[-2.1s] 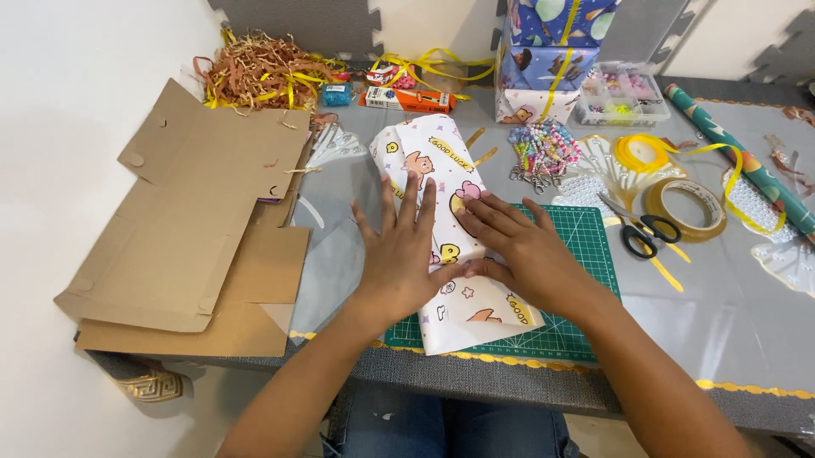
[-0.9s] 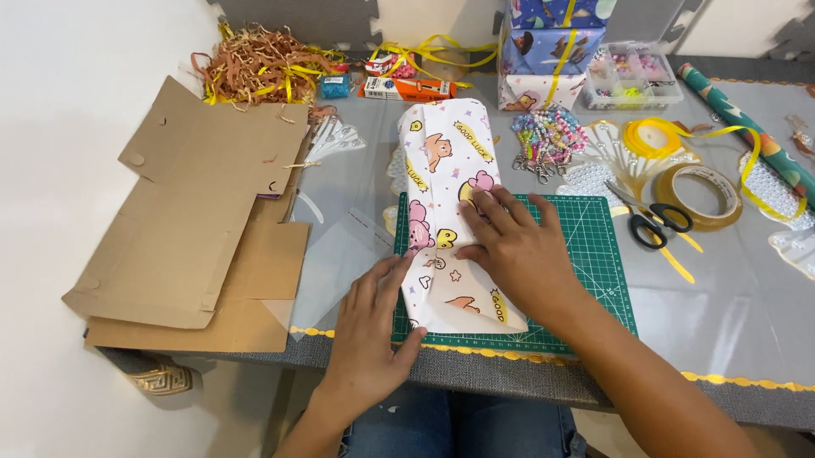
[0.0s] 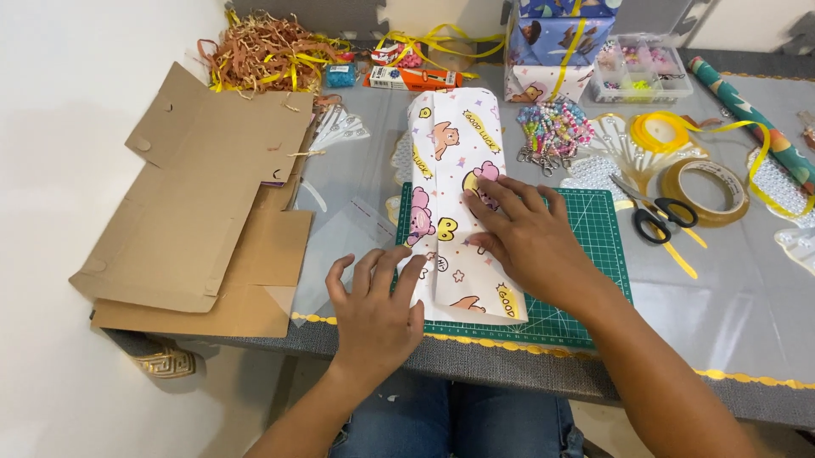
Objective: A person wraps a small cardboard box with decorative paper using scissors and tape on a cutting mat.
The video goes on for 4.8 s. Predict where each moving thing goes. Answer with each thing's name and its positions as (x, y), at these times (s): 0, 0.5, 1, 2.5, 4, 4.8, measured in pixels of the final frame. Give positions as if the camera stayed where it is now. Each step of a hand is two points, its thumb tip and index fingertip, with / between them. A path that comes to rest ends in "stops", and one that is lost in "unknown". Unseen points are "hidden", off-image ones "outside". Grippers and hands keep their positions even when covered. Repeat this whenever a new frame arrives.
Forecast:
left hand: (406, 294)/(422, 261) (430, 300)/(421, 292) (453, 320)/(428, 279) (444, 247)/(467, 164) (435, 280)/(393, 210) (411, 298)/(392, 241)
right hand: (473, 239)/(468, 197) (472, 240)/(469, 199) (469, 242)/(468, 198) (468, 247)/(469, 193) (460, 238)/(461, 190) (453, 238)/(456, 192)

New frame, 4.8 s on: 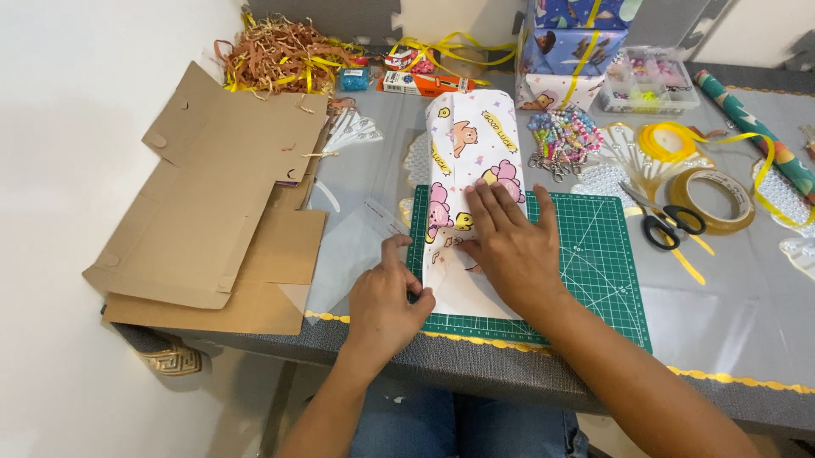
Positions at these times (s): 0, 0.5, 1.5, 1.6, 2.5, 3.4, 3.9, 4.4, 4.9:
left hand: (422, 298)/(405, 242) (400, 250)/(443, 242) (427, 264)/(443, 265) (418, 253)/(442, 253) (452, 259)/(450, 248) (469, 248)/(433, 150) (466, 245)/(413, 152) (467, 251)/(417, 153) (466, 258)/(418, 158)
right hand: (463, 241)/(467, 195) (462, 246)/(466, 195) (462, 242)/(465, 193) (462, 243)/(466, 193) (458, 236)/(464, 194) (464, 236)/(459, 195) (466, 247)/(457, 196) (468, 247)/(457, 198) (474, 255)/(459, 207)

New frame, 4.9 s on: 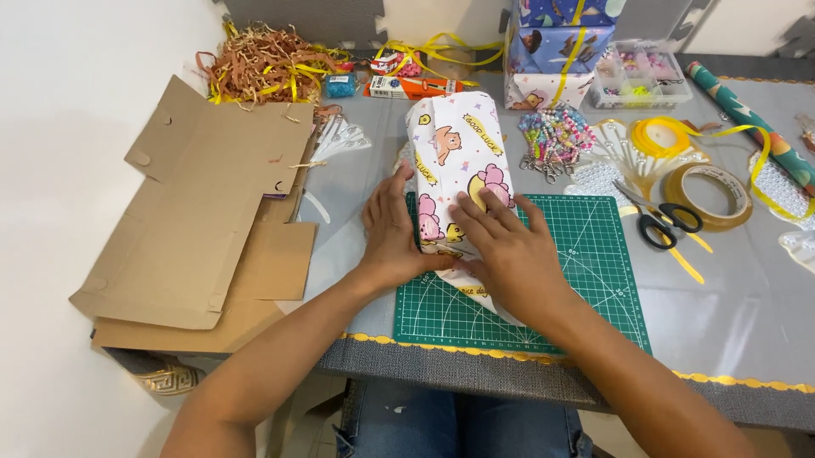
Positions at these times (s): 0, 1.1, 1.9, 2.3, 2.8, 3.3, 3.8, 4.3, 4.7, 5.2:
left hand: (462, 266)/(408, 167) (463, 267)/(404, 167) (470, 280)/(475, 280) (459, 281)/(478, 272) (449, 286)/(475, 267) (446, 307)/(481, 275) (486, 324)/(488, 269) (471, 324)/(488, 274) (461, 330)/(481, 289) (452, 334)/(473, 295)
right hand: (469, 263)/(452, 215) (494, 335)/(467, 302) (561, 258)/(534, 249) (537, 234)/(508, 240) (529, 279)/(510, 277) (527, 289)/(502, 282) (550, 277)/(532, 273) (490, 277)/(510, 296) (479, 271)/(491, 284) (495, 273)/(484, 278)

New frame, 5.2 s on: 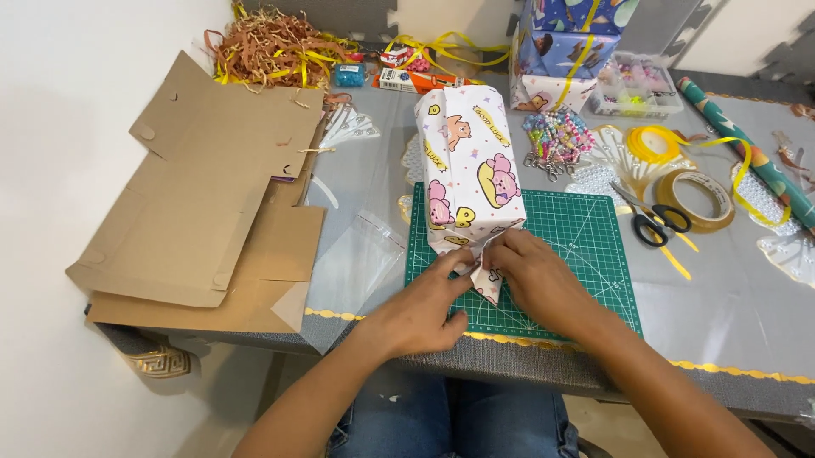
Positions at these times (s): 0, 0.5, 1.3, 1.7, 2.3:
left hand: (458, 319)/(477, 283) (449, 318)/(472, 284) (489, 299)/(486, 273) (482, 304)/(480, 268) (488, 293)/(475, 292)
right hand: (501, 262)/(489, 267) (491, 265)/(478, 263) (522, 253)/(501, 252) (525, 261)/(493, 260) (526, 262)/(495, 261)

